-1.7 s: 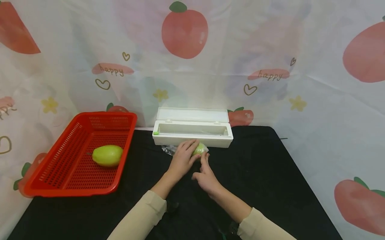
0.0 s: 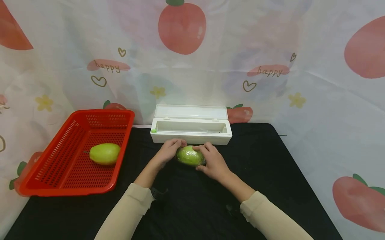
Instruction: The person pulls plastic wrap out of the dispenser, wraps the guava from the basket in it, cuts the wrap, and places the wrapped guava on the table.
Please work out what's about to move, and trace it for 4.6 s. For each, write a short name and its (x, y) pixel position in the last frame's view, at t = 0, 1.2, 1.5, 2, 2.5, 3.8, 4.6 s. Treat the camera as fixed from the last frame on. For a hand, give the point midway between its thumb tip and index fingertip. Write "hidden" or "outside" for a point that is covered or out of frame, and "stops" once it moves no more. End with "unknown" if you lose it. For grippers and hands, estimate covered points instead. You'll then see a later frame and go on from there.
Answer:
green guava in plastic wrap: (191, 156) (195, 156) (194, 157) (201, 157) (205, 159) (202, 156) (205, 156)
left hand: (190, 142) (190, 143) (190, 144) (203, 140) (210, 143) (190, 142) (204, 151)
right hand: (201, 158) (207, 160) (206, 162) (212, 164) (214, 165) (213, 161) (220, 154)

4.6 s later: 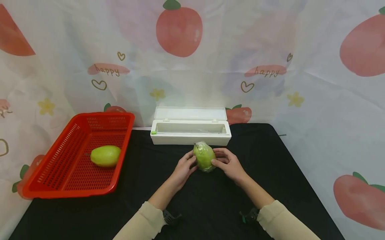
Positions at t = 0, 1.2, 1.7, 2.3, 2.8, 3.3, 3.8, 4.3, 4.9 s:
green guava in plastic wrap: (205, 157) (223, 153) (234, 151) (247, 149) (258, 150) (259, 147) (255, 147) (246, 144) (246, 144)
left hand: (203, 152) (221, 151) (232, 149) (243, 153) (253, 154) (255, 150) (252, 150) (244, 151) (214, 135)
right hand: (219, 155) (238, 152) (249, 151) (260, 151) (271, 150) (272, 148) (271, 146) (270, 145) (256, 132)

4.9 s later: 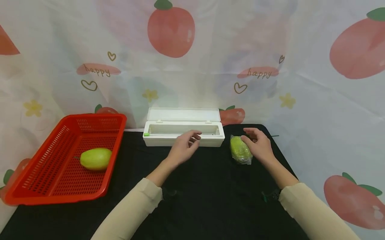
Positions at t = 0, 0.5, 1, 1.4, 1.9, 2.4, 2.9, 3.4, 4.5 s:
left hand: (207, 137) (169, 126) (168, 129) (170, 131) (167, 134) (171, 133) (187, 133) (188, 130) (183, 131)
right hand: (249, 133) (223, 129) (208, 131) (205, 130) (205, 131) (207, 129) (207, 128) (204, 128) (210, 131)

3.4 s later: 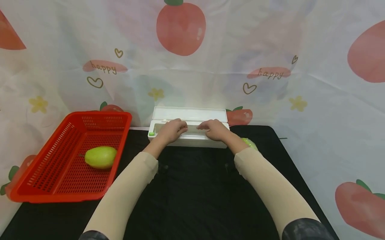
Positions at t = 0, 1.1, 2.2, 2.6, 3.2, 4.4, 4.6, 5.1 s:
left hand: (194, 130) (189, 131) (170, 132) (169, 129) (169, 121) (174, 123) (173, 120) (175, 127)
right hand: (210, 129) (217, 132) (223, 124) (224, 119) (226, 117) stops

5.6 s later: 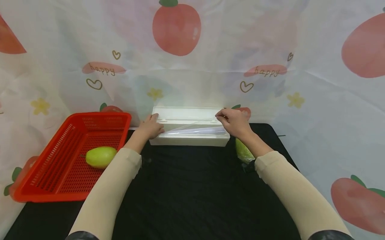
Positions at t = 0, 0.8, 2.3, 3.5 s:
clear plastic wrap sheet: (191, 127) (190, 126) (189, 120) (189, 113)
left hand: (172, 129) (167, 123) (163, 111) (157, 94)
right hand: (224, 117) (224, 117) (229, 110) (234, 94)

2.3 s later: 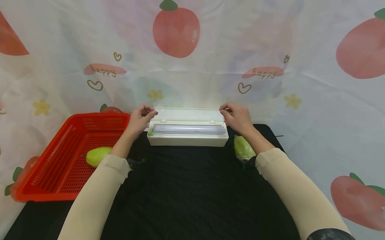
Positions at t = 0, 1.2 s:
left hand: (163, 112) (157, 95)
right hand: (227, 110) (232, 95)

